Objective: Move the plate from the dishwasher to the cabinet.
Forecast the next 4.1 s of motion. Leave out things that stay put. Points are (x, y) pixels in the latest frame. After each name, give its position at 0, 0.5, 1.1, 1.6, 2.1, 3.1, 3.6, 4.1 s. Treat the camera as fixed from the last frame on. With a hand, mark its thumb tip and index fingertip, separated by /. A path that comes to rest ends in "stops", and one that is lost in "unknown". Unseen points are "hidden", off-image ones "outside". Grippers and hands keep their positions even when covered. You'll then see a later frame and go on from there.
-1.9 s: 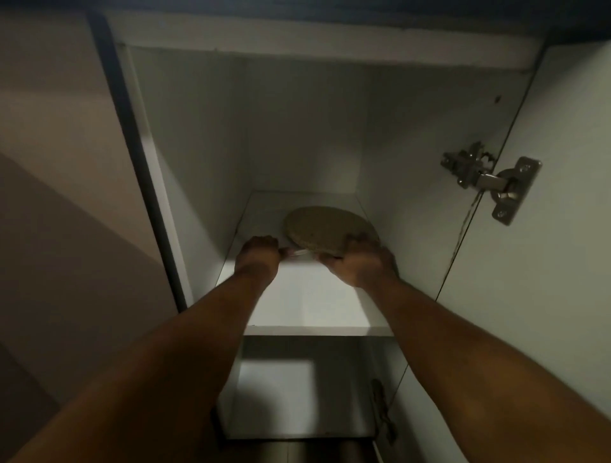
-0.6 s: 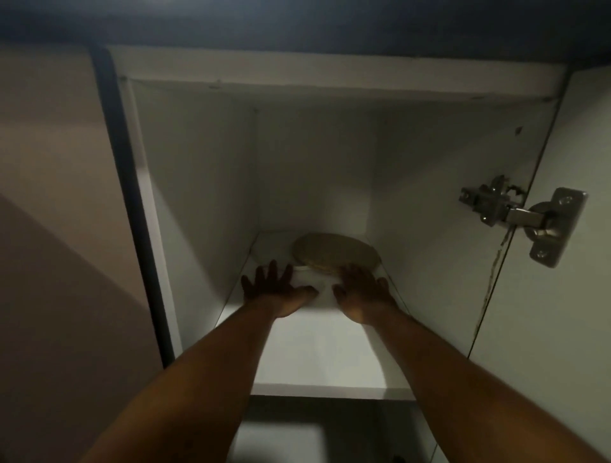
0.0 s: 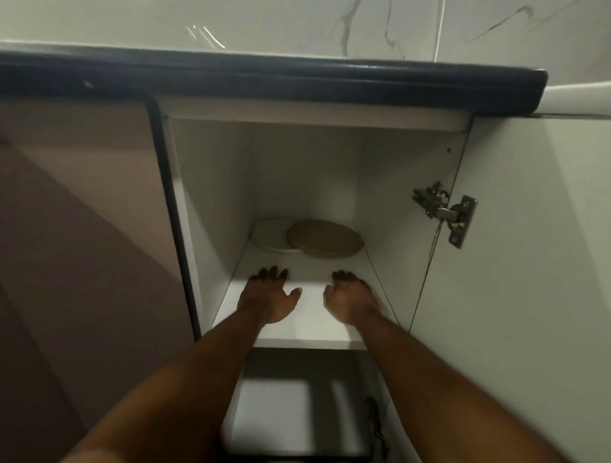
left hand: (299, 288)/(285, 267) (294, 331)/(271, 297) (444, 269)/(313, 206) unknown
right hand: (330, 285)/(336, 273) (340, 320)/(351, 298) (542, 183)/(500, 188) unknown

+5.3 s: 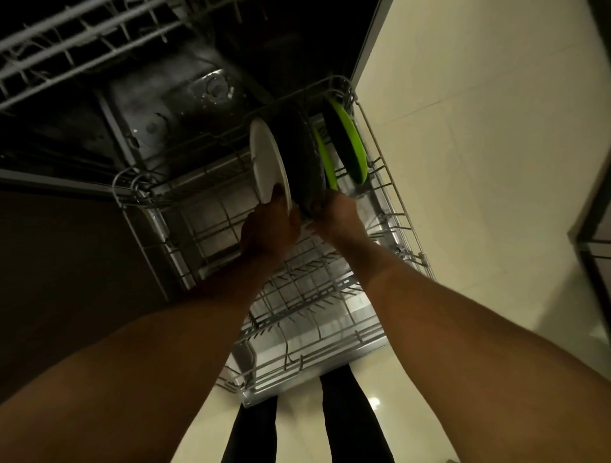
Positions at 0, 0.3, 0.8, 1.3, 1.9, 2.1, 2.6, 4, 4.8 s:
white plate: (269, 168) (259, 172) (240, 196) (139, 319) outside outside hidden hidden outside
gray speckled plate: (301, 160) (308, 172) (330, 193) (293, 357) hidden hidden hidden hidden hidden
left hand: (297, 205)/(279, 180) (272, 214)/(261, 200) (233, 239)/(225, 233) outside/(42, 406) outside unknown
right hand: (309, 204)/(311, 205) (315, 214)/(318, 219) (354, 250)/(345, 248) (411, 461)/(411, 382) unknown

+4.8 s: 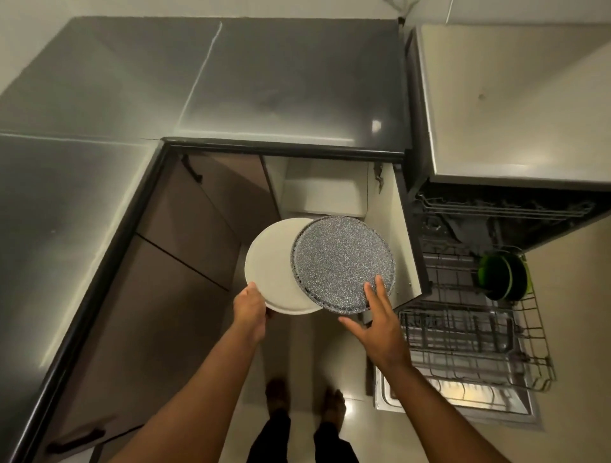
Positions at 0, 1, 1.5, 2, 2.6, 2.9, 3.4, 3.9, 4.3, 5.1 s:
white plate: (288, 265) (305, 210) (307, 201) (306, 197) (308, 192) (308, 188) stops
gray speckled plate: (343, 264) (336, 212) (336, 208) (336, 200) (338, 190) stops
left hand: (256, 285)/(268, 285) (290, 225)/(291, 221) (295, 212)/(292, 209) (316, 218)/(295, 199) (312, 210)/(306, 202) (311, 206)/(303, 198) (311, 203)/(302, 193) (309, 209)/(301, 191) (310, 219)/(302, 202) (318, 249)/(308, 224)
right hand: (342, 320)/(366, 282) (334, 233)/(347, 219) (338, 223)/(347, 212) (341, 215)/(346, 205) (348, 209)/(342, 199) (352, 211)/(344, 197) (350, 210)/(345, 195) (347, 211)/(348, 196) (339, 222)/(348, 206) (343, 253)/(357, 234)

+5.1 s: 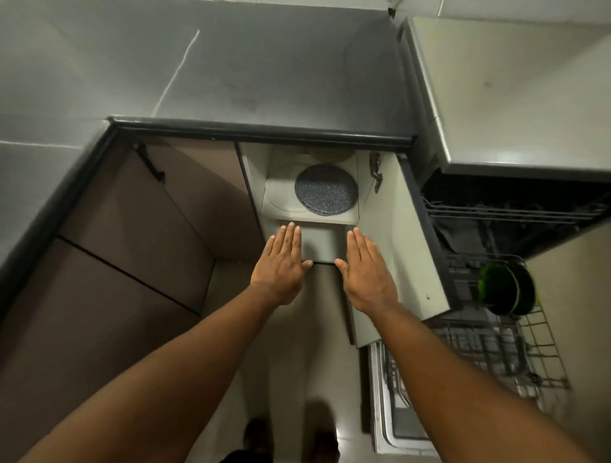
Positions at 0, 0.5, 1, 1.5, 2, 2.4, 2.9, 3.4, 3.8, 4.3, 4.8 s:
small green plate: (498, 289) (498, 289) (498, 289) (498, 289) (498, 289) (498, 289) (498, 289) (498, 289) (498, 289) (505, 284) (513, 301)
small green plate: (521, 289) (521, 289) (521, 289) (521, 289) (521, 289) (521, 289) (521, 289) (521, 289) (521, 289) (525, 280) (564, 308)
left hand: (307, 255)/(294, 225) (347, 337)/(322, 287) (422, 442)/(398, 376) outside/(493, 400) (592, 442)/(538, 381) (570, 390)/(524, 346) (556, 341)/(516, 315) (525, 314)/(503, 295) (512, 298)/(494, 286) (518, 301)/(511, 309) (534, 310)/(526, 319)
right hand: (338, 258)/(353, 236) (396, 338)/(418, 297) (483, 431)/(508, 388) outside outside outside (610, 350)/outside (555, 309)/(561, 300) (523, 294)/(526, 285) (533, 300)/(533, 297) (582, 336)/(578, 331)

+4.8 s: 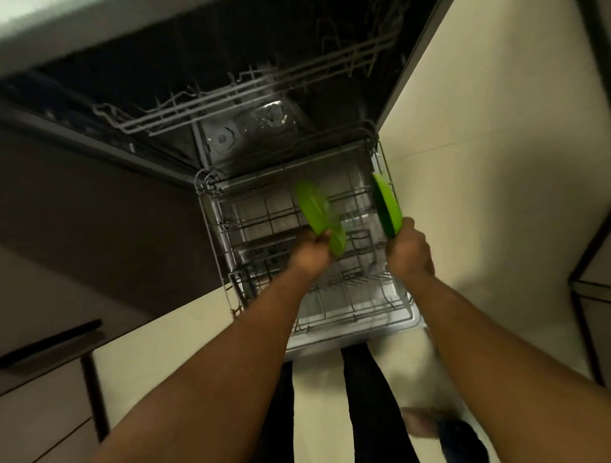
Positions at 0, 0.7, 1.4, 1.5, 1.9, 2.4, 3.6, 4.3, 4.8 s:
small green plate: (320, 217) (220, 332) (91, 450) (88, 460) outside outside outside (100, 234) (114, 207)
small green plate: (387, 204) (303, 307) (181, 405) (175, 414) outside outside (54, 329) (151, 222) (148, 198)
left hand: (332, 229)/(331, 240) (210, 366)/(223, 357) outside outside outside outside outside (96, 251)/(99, 251) (110, 223)/(114, 223)
right hand: (401, 239)/(401, 232) (330, 364)/(339, 340) (220, 461)/(229, 433) outside/(222, 435) outside outside (79, 359)/(87, 341) (166, 243)/(172, 234) (166, 217)/(161, 205)

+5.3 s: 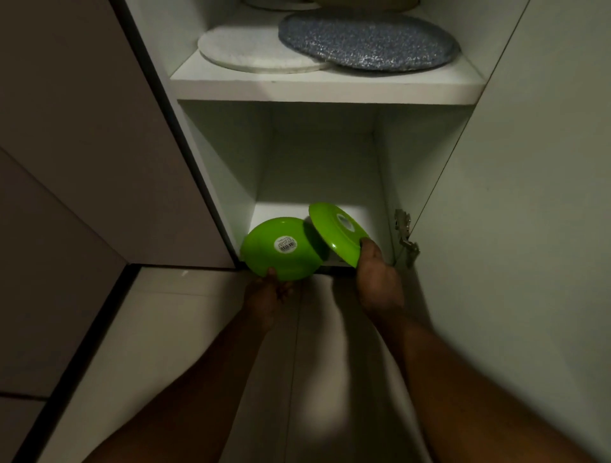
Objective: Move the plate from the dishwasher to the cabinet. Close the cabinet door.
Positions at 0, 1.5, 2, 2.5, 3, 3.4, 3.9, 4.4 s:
small green plate: (284, 248) (285, 223) stops
small green plate: (340, 233) (348, 232) (350, 224) stops
left hand: (274, 269)/(277, 268) (302, 275)/(287, 252) (289, 294)/(269, 252) unknown
right hand: (365, 266)/(364, 242) (342, 278)/(361, 233) (356, 319)/(380, 266) unknown

